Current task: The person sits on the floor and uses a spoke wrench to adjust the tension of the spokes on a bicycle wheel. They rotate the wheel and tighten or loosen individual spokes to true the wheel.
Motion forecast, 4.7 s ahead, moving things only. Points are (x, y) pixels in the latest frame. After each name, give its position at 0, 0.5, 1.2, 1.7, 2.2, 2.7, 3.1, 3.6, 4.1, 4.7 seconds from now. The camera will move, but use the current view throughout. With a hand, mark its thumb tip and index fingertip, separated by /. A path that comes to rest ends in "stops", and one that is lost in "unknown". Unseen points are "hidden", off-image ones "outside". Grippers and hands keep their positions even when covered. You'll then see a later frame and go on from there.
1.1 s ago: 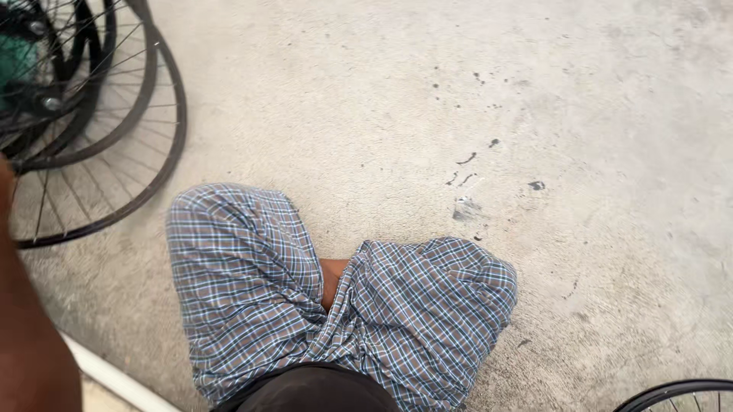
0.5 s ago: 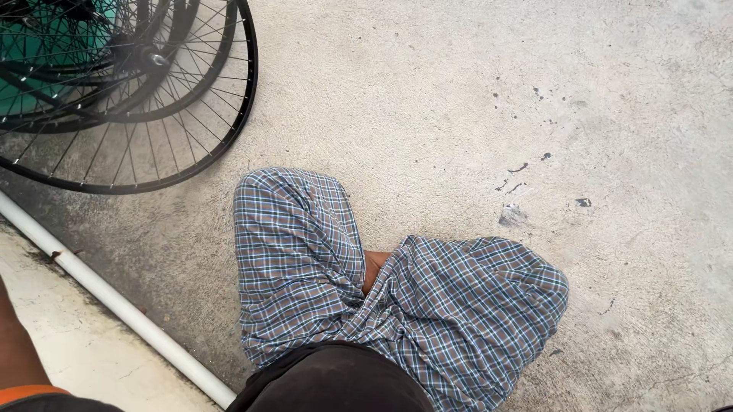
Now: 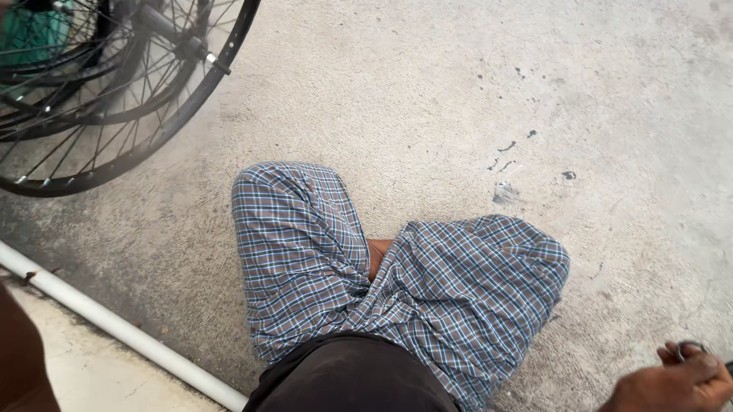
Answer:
black spoked bicycle wheel: (132, 46) (504, 143) (533, 268) (539, 274) (539, 266) (537, 265) (539, 276) (542, 265) (538, 258) (546, 281)
small metal spoke wrench: (691, 350) (664, 279) (675, 369) (626, 311) (497, 265) (526, 221) (469, 225) (456, 212) (424, 249) (406, 291)
left hand: (38, 28)/outside (299, 157)/(291, 127) (412, 235)/(405, 202) (421, 225)/(407, 190) (434, 201)/(421, 175) (396, 263)/(396, 258) (407, 230)/(407, 225) (420, 191)/(419, 194) (439, 183)/(436, 159) (448, 219)/(451, 181)
right hand: (708, 361)/(689, 351) (689, 285)/(654, 277) (706, 375)/(693, 376) (635, 318)/(630, 313) (485, 258)/(491, 254) (508, 224)/(521, 224) (459, 234)/(472, 228) (447, 221)/(457, 214) (421, 262)/(426, 251) (412, 294)/(408, 277)

